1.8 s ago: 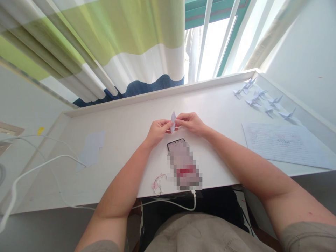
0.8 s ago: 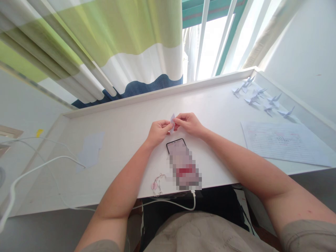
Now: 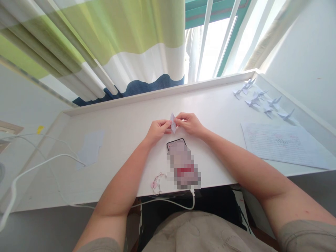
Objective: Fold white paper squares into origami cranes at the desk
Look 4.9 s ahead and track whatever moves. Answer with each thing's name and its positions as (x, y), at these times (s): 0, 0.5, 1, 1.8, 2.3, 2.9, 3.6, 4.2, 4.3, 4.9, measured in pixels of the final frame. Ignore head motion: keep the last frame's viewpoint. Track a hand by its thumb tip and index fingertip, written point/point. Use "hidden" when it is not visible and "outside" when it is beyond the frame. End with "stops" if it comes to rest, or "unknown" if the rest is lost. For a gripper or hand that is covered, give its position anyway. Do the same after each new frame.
partly folded white paper crane: (173, 123) (172, 123) (173, 121) (175, 118) (172, 119) (172, 118) (173, 118) (173, 115) stops
left hand: (175, 120)/(176, 126) (173, 119)/(172, 125) (175, 120)/(173, 124) (177, 122)/(169, 120) (173, 120)/(172, 119) (175, 122)/(171, 120) (174, 120)/(173, 119) stops

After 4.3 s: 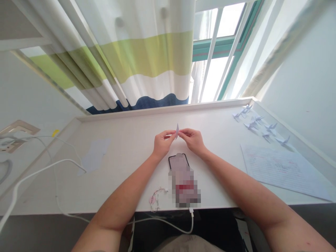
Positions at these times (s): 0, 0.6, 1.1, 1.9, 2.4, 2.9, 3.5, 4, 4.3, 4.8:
left hand: (177, 134)/(176, 133) (178, 134)/(177, 134) (176, 134)/(175, 133) (176, 134)/(173, 132) (180, 137)/(177, 135) (180, 138)/(175, 134) (181, 141)/(176, 138) (177, 137)/(172, 134) stops

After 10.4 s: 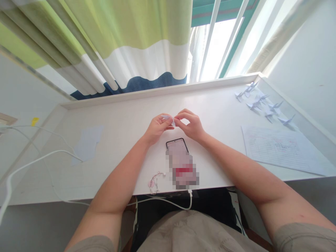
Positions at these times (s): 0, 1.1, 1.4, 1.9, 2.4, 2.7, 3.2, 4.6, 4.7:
left hand: (174, 118)/(172, 120) (176, 123)/(171, 117) (176, 122)/(171, 117) (176, 121)/(171, 117) (175, 118)/(165, 115) (175, 118)/(171, 117) (175, 119)/(173, 119) stops

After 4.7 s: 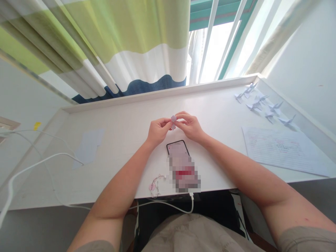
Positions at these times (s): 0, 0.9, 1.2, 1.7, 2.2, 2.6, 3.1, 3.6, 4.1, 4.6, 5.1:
left hand: (176, 121)/(175, 123) (177, 122)/(175, 120) (175, 120)/(174, 120) (176, 119)/(175, 121) (175, 121)/(172, 121) (173, 118)/(171, 120) (173, 119)/(171, 120) (173, 118)/(168, 118) (175, 120)/(172, 119) stops

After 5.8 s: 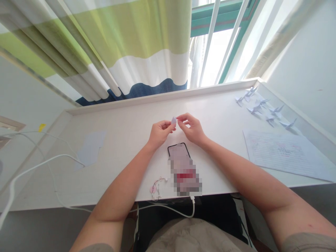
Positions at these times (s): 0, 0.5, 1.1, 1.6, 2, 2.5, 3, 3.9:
right hand: (176, 121)/(176, 120) (174, 124)/(174, 122) (174, 126)/(173, 127) (174, 128)/(174, 129) (173, 125)/(175, 127) (181, 121)/(176, 120) (176, 123)/(175, 115) (177, 121)/(176, 117)

